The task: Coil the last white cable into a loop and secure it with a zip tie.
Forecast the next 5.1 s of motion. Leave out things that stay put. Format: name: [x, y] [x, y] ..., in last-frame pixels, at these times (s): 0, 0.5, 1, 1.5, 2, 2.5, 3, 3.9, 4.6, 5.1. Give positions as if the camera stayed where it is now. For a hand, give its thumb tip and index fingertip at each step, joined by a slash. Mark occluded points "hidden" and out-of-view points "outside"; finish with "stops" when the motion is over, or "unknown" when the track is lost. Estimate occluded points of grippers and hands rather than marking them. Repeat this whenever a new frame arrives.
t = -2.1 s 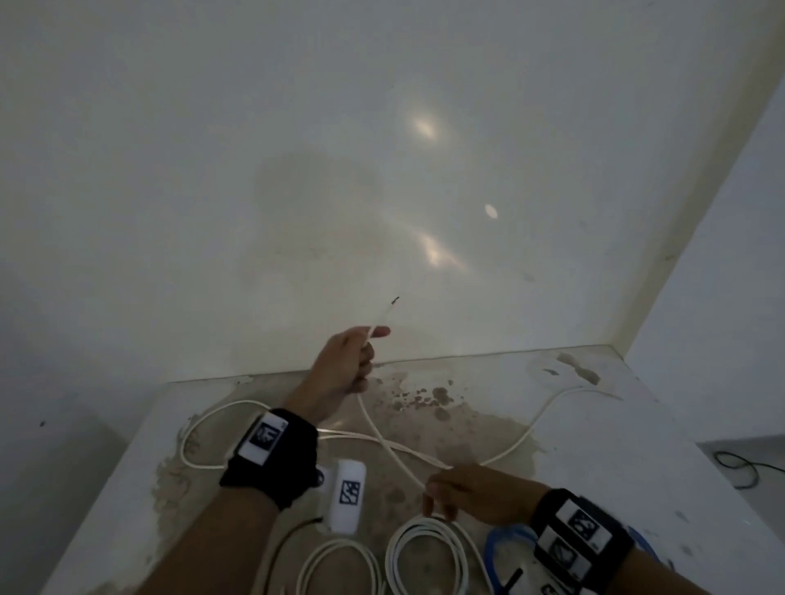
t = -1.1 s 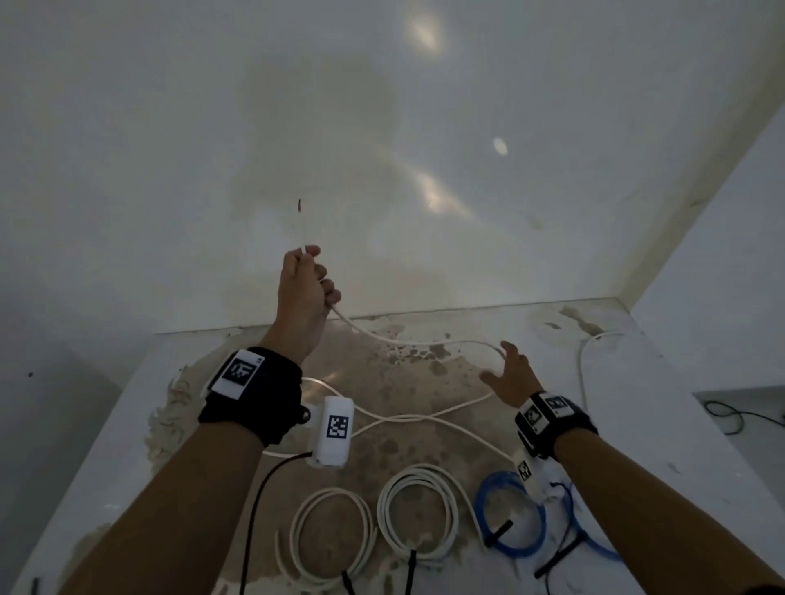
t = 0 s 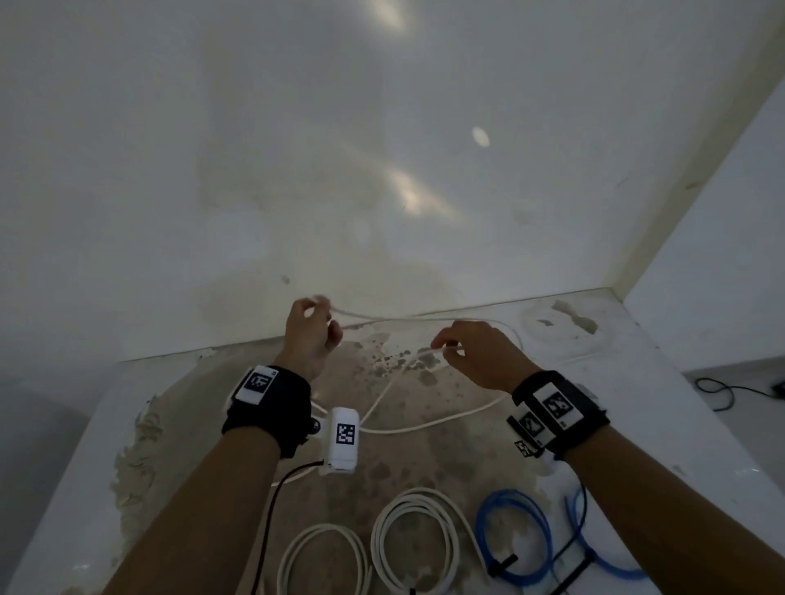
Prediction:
long white cable: [399, 380] [359, 396] [374, 354] [390, 398] [393, 383] [388, 408] [354, 411] [300, 344] [270, 312] [259, 351]
left hand: [325, 296]/[325, 302] [398, 352]/[409, 358] [266, 277]/[281, 286] [367, 292]/[386, 294] [373, 302]/[402, 317] [383, 308]/[376, 342] [322, 283]/[362, 305] [92, 225]/[116, 237] [190, 238]/[177, 247] [140, 250]/[146, 261]
right hand: [446, 348]/[432, 348] [435, 360]/[432, 359] [559, 312]/[558, 326] [422, 355]/[407, 363] [411, 303]/[409, 326] [411, 284]/[426, 304] [376, 268]/[365, 288] [410, 353]/[415, 371] [282, 344]/[282, 306] [391, 388]/[398, 406]

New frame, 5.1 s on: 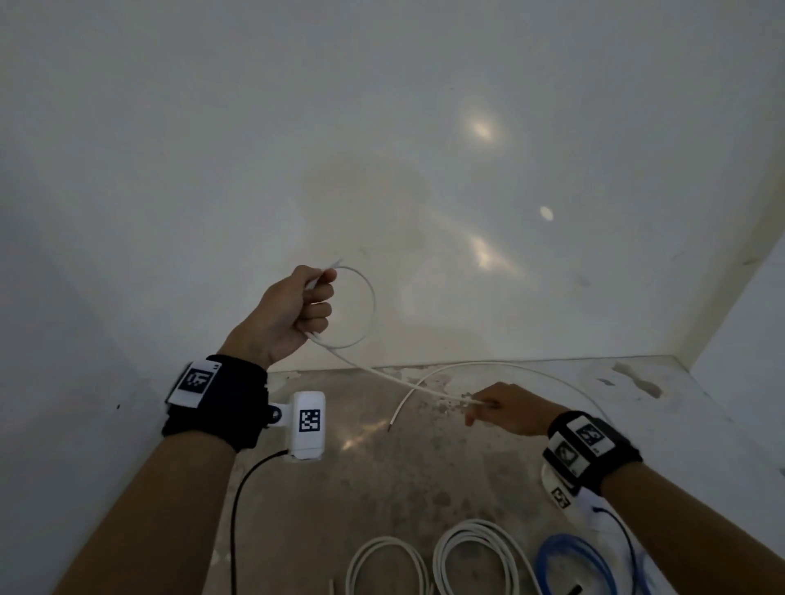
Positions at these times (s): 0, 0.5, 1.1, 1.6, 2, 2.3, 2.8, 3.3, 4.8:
long white cable: [374, 356] [411, 332] [440, 353] [436, 335] [424, 362] [470, 369] [383, 330] [454, 361] [397, 319]
left hand: [316, 273]/[324, 279] [376, 292]/[379, 292] [409, 308]/[422, 335] [381, 277]/[399, 286] [399, 293]/[422, 299] [451, 329]/[469, 352] [345, 285]/[367, 286] [434, 316]/[456, 337] [357, 281]/[371, 288]
right hand: [468, 406]/[471, 424] [406, 335]/[398, 318] [455, 330]/[446, 326] [500, 338]/[482, 337] [445, 406]/[450, 412] [454, 340]/[471, 333] [518, 391]/[517, 408] [451, 302]/[459, 302] [539, 377]/[525, 391]

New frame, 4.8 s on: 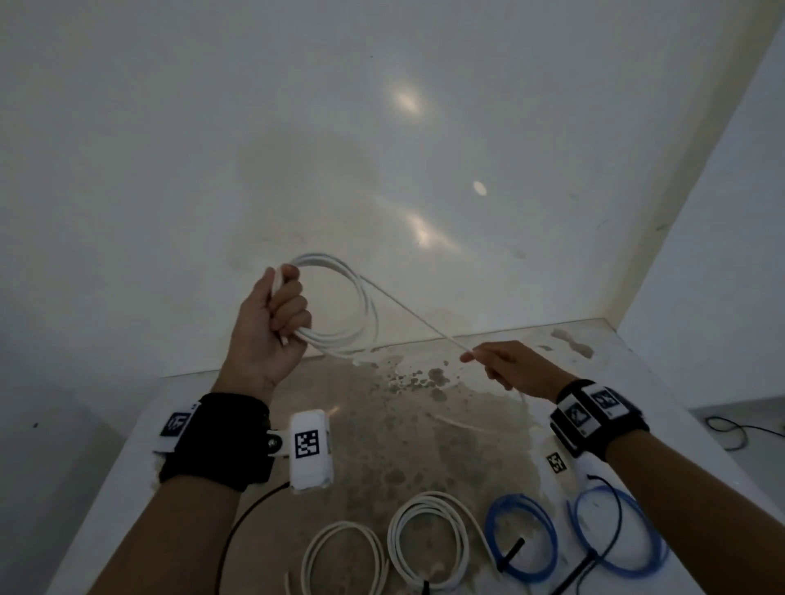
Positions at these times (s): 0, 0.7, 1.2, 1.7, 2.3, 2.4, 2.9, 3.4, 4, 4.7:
long white cable: [329, 304] [402, 343] [348, 317] [427, 406] [423, 370] [429, 377] [400, 406] [362, 486] [237, 487] [203, 527]
left hand: [280, 267]/[293, 274] [384, 301]/[405, 319] [306, 276]/[330, 287] [405, 331]/[425, 364] [380, 315]/[401, 346] [383, 331]/[404, 352] [347, 361]/[368, 351] [328, 407]/[350, 410] [196, 461]/[223, 443] [172, 511]/[192, 487]
right hand: [475, 351]/[464, 365] [400, 290]/[408, 288] [428, 418]/[448, 443] [399, 355]/[406, 351] [443, 370]/[437, 370] [446, 364]/[437, 363] [425, 393]/[418, 375] [359, 423]/[343, 422] [181, 521]/[205, 544] [176, 540]/[163, 579]

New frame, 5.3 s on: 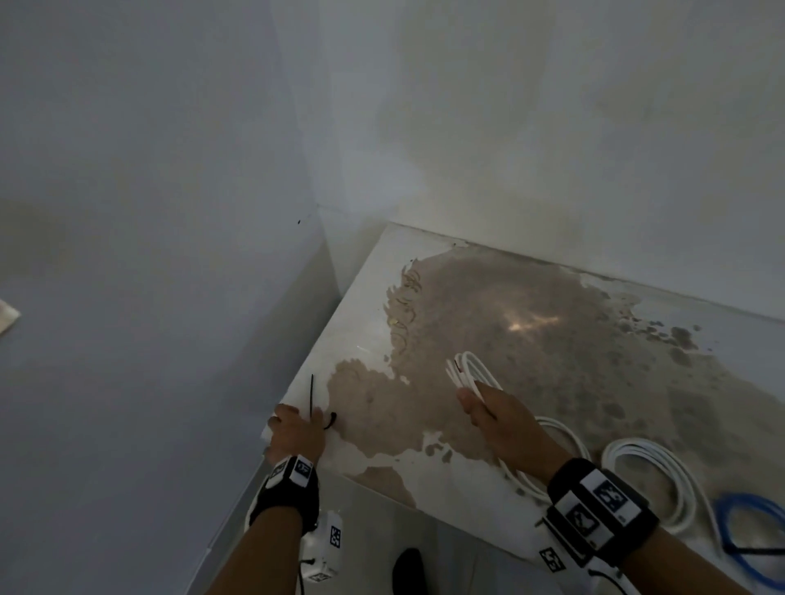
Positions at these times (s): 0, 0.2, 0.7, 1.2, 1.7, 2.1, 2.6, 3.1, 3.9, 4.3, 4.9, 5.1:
long white cable: [478, 383] [482, 379] [533, 360] [617, 362] [715, 385] [737, 393] [732, 402] [748, 395] [746, 420] [723, 420] [747, 429] [746, 433]
black zip tie: [314, 410] [325, 400] [501, 374] [621, 362] [729, 354] [742, 337] [744, 344] [756, 332] [762, 349] [740, 357] [777, 366] [761, 400]
left hand: [314, 413]/[296, 422] [321, 410]/[314, 417] [489, 375]/[486, 387] [590, 366]/[599, 382] [726, 363]/[738, 348] [719, 351]/[745, 346] [723, 355]/[740, 354] [714, 340]/[739, 354] [754, 342]/[767, 375] [728, 346]/[757, 369] [778, 360]/[752, 362] outside/[751, 377]
right hand: [460, 392]/[473, 421] [467, 387]/[480, 418] [525, 369]/[520, 403] [624, 366]/[613, 349] [756, 369]/[723, 340] outside/[762, 330] [774, 357]/[759, 336] outside [775, 365]/[781, 348] [756, 369]/[738, 352] outside/[764, 352] [767, 376]/[753, 358]

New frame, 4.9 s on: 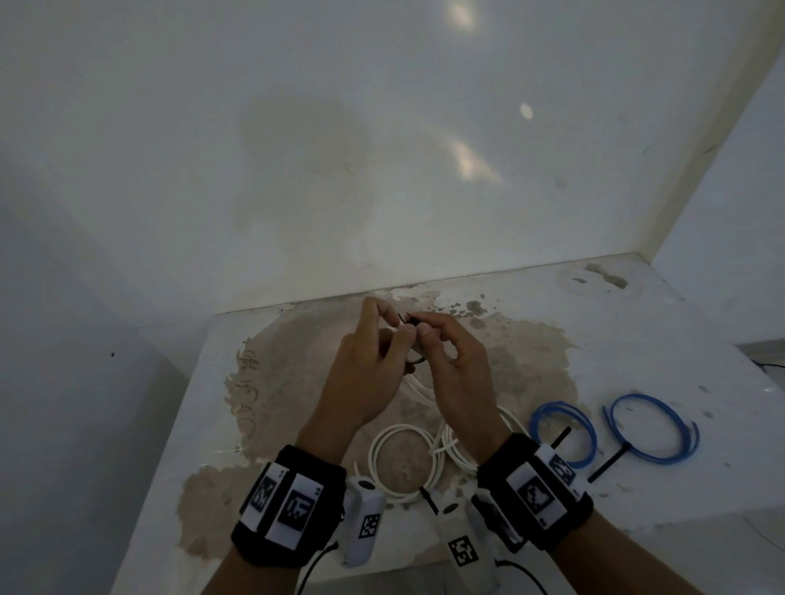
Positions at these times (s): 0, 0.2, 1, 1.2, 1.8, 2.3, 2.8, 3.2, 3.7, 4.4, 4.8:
long white cable: [418, 378] [419, 381] [427, 381] [426, 377] [425, 339] [440, 321] [422, 363] [428, 353] [426, 350] [418, 346] [418, 362]
black zip tie: [412, 326] [415, 354] [427, 332] [423, 326] [403, 326] [410, 356] [410, 364] [402, 325] [387, 300] [404, 294] [394, 295]
left hand: [407, 323]/[400, 330] [410, 319]/[404, 341] [401, 311]/[400, 334] [398, 304]/[401, 328] [378, 314]/[394, 330] [416, 352]/[414, 376] [421, 355]/[416, 386] [416, 343]/[406, 333] [406, 326]/[419, 324] [416, 324]/[412, 310] [409, 309]/[413, 314]
right hand: [426, 327]/[410, 319] [421, 334]/[410, 326] [449, 335]/[439, 338] [444, 333]/[433, 333] [423, 335]/[419, 329] [431, 351]/[426, 348] [421, 372]/[421, 366] [424, 330]/[419, 320] [423, 314]/[407, 296] [426, 316]/[425, 313] [423, 310]/[420, 307]

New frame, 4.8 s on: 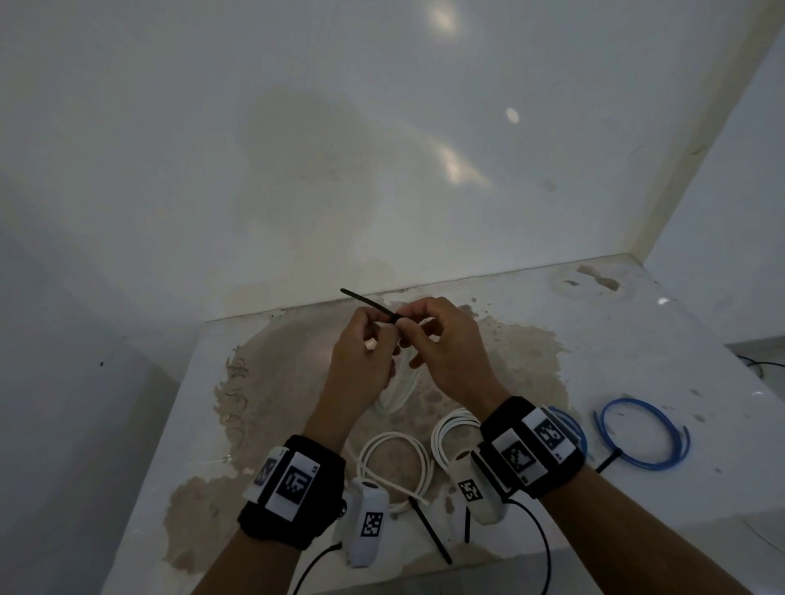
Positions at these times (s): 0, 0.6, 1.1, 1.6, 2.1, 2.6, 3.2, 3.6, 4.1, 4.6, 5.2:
long white cable: [399, 374] [399, 351] [362, 323] [398, 361] [414, 365] [412, 362] [405, 351] [406, 344] [403, 352] [407, 383] [402, 356]
black zip tie: [374, 305] [360, 299] [294, 281] [354, 302] [384, 301] [394, 297] [395, 309] [387, 306] [377, 313] [391, 317] [385, 328]
left hand: [390, 320]/[394, 325] [367, 306]/[372, 311] [311, 287]/[313, 293] [354, 312]/[362, 319] [383, 311]/[386, 324] [388, 303]/[400, 319] [395, 318]/[392, 333] [405, 341]/[400, 351] [394, 306]/[404, 333] [407, 314]/[407, 341] [398, 316]/[407, 348]
right hand: [404, 320]/[400, 317] [424, 331]/[426, 352] [438, 384]/[429, 385] [466, 286]/[438, 282] [435, 299]/[419, 298] [431, 306]/[413, 279] [418, 307]/[418, 306] [414, 315]/[406, 309] [410, 324]/[401, 317] [416, 336]/[419, 331] [411, 343]/[411, 331]

